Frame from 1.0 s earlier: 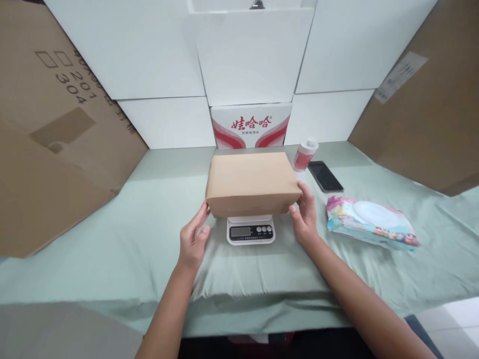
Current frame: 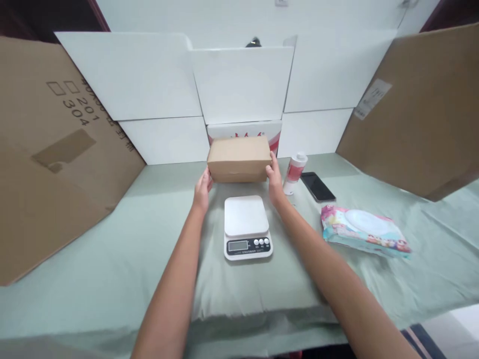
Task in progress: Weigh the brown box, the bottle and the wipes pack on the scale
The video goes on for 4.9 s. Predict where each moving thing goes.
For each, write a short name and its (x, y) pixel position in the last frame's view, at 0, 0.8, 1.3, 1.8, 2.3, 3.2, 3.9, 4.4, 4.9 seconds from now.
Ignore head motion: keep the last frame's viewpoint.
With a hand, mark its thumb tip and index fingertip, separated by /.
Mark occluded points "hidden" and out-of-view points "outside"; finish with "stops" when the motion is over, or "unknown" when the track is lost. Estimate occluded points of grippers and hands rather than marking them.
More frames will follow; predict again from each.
white bottle with pink label: (295, 173) (295, 173) (274, 173) (247, 190) (245, 191) (289, 168) stops
left hand: (206, 169)/(212, 164) (195, 175)/(204, 170) stops
right hand: (268, 164)/(269, 150) (290, 173)/(315, 162) (259, 193)/(263, 181) (242, 211)/(242, 197) (243, 210)/(244, 190) (278, 183)/(284, 174) (279, 183)/(291, 173) (279, 183)/(287, 175) (279, 183)/(287, 175)

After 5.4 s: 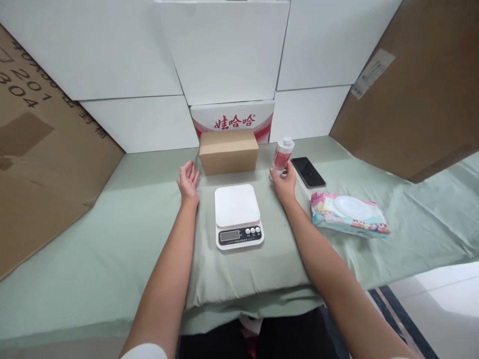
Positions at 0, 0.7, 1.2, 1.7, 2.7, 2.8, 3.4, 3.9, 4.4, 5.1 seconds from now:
colorful wet wipes pack: (349, 214) (349, 214) (349, 214) (346, 213) (233, 194) (236, 194) (237, 195) (238, 195) (238, 194) (300, 209)
left hand: (178, 165)/(192, 161) (176, 164)/(191, 160) (176, 169)/(184, 163) (309, 212)/(297, 182) (231, 211)/(210, 179) (233, 213)/(212, 182) (223, 212)/(210, 182) (217, 218)/(208, 181) (227, 215)/(211, 179) (303, 246)/(272, 189)
right hand: (271, 170)/(279, 162) (271, 169)/(289, 154) (281, 177)/(314, 152) (390, 220)/(387, 206) (252, 192)/(254, 170) (254, 193)/(256, 170) (260, 193)/(260, 172) (259, 194)/(259, 174) (253, 199)/(256, 177) (329, 212)/(314, 191)

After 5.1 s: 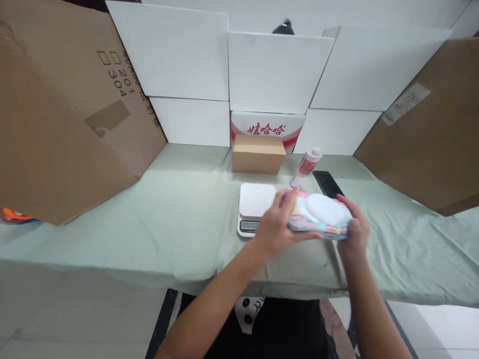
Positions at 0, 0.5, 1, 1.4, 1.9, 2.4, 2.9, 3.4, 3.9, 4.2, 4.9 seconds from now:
white bottle with pink label: (306, 168) (306, 168) (304, 165) (304, 165) (304, 166) (304, 166) (295, 169) (268, 180) (267, 180) (267, 180) (316, 171)
colorful wet wipes pack: (320, 214) (365, 232) (371, 233) stops
left hand: (324, 240)/(299, 188) (355, 231)/(333, 191) (207, 172)/(202, 166) (207, 172)/(204, 168) (207, 172)/(204, 169) (208, 172)/(204, 169) (208, 172)/(205, 169) stops
right hand: (350, 218)/(336, 199) (396, 228)/(400, 219) (290, 177)/(302, 166) (291, 178)/(299, 171) (291, 179)/(299, 172) (291, 179)/(298, 173) (279, 183)/(284, 175) (259, 198)/(262, 186) (287, 182)/(287, 170) (290, 180)/(291, 170) (304, 175)/(315, 170)

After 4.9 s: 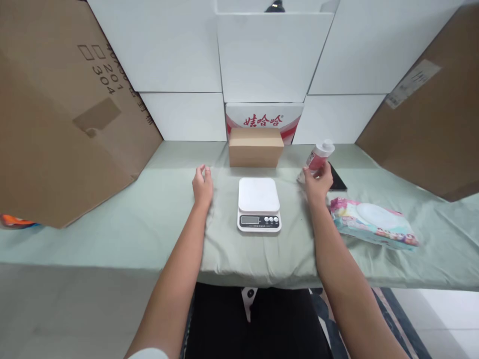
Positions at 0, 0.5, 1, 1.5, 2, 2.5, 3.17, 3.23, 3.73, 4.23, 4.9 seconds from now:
colorful wet wipes pack: (373, 223) (373, 223) (377, 226) (329, 200) (262, 184) (261, 184) (262, 185) (262, 184) (264, 186) (378, 226) (374, 223)
left hand: (207, 168)/(206, 166) (205, 166)/(204, 162) (358, 238)/(351, 194) (313, 218)/(314, 178) (254, 200)/(246, 167) (234, 197)/(225, 159) (241, 204)/(233, 166) (243, 204)/(234, 166) (250, 204)/(240, 167) (364, 244)/(352, 197) (227, 151)/(217, 147)
right hand: (304, 166)/(315, 161) (314, 173)/(345, 157) (407, 221)/(401, 212) (365, 198)/(352, 183) (288, 176)/(286, 166) (312, 174)/(311, 165) (289, 183)/(287, 168) (285, 185)/(283, 169) (276, 193)/(281, 173) (412, 231)/(397, 212) (302, 165)/(303, 154)

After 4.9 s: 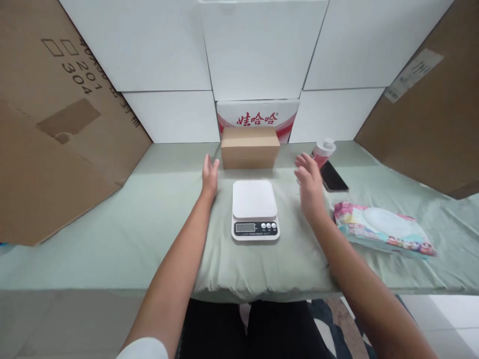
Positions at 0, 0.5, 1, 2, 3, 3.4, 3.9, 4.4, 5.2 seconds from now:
brown cardboard box: (250, 148) (251, 142) (261, 176) (261, 179) (244, 149) stops
white bottle with pink label: (321, 156) (321, 156) (321, 156) (321, 156) (321, 156) (318, 161) (284, 160) (258, 173) (259, 173)
left hand: (218, 153)/(208, 148) (215, 153)/(224, 147) (208, 218)/(216, 193) (208, 218)/(214, 194) (207, 159)/(213, 153) (199, 162)/(203, 155) stops
right hand: (300, 166)/(300, 152) (272, 154)/(288, 135) (288, 208)/(309, 178) (296, 207)/(310, 178) (281, 159)/(284, 142) (303, 170)/(320, 163) (267, 182)/(271, 169) (252, 193)/(252, 179) (252, 193)/(254, 176)

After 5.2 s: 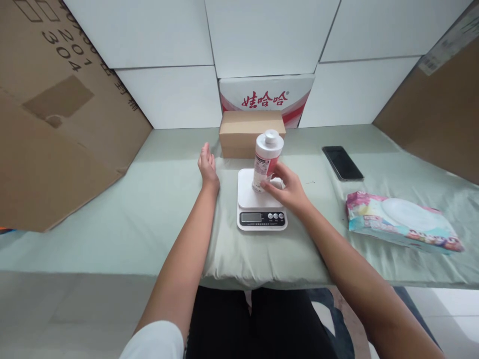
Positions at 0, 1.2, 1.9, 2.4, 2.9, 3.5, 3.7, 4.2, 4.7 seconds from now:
brown cardboard box: (249, 133) (249, 133) (260, 135) (258, 134) (270, 169) (271, 170) (272, 169) (257, 133) (252, 132)
white bottle with pink label: (267, 161) (336, 146) stops
left hand: (200, 146)/(207, 141) (202, 147)/(208, 141) (220, 145)/(224, 142) (221, 144)/(223, 137) (216, 200)/(220, 178) (216, 200)/(214, 173) (216, 202)/(219, 175) (218, 140)/(224, 134) (220, 146)/(216, 138)
right hand: (259, 182)/(261, 164) (319, 156)/(355, 136) (289, 152)/(298, 140) (280, 153)/(282, 136) (294, 196)/(307, 174) (302, 195)/(320, 170) (304, 194)/(320, 167) (292, 139)/(296, 119) (278, 146)/(276, 133)

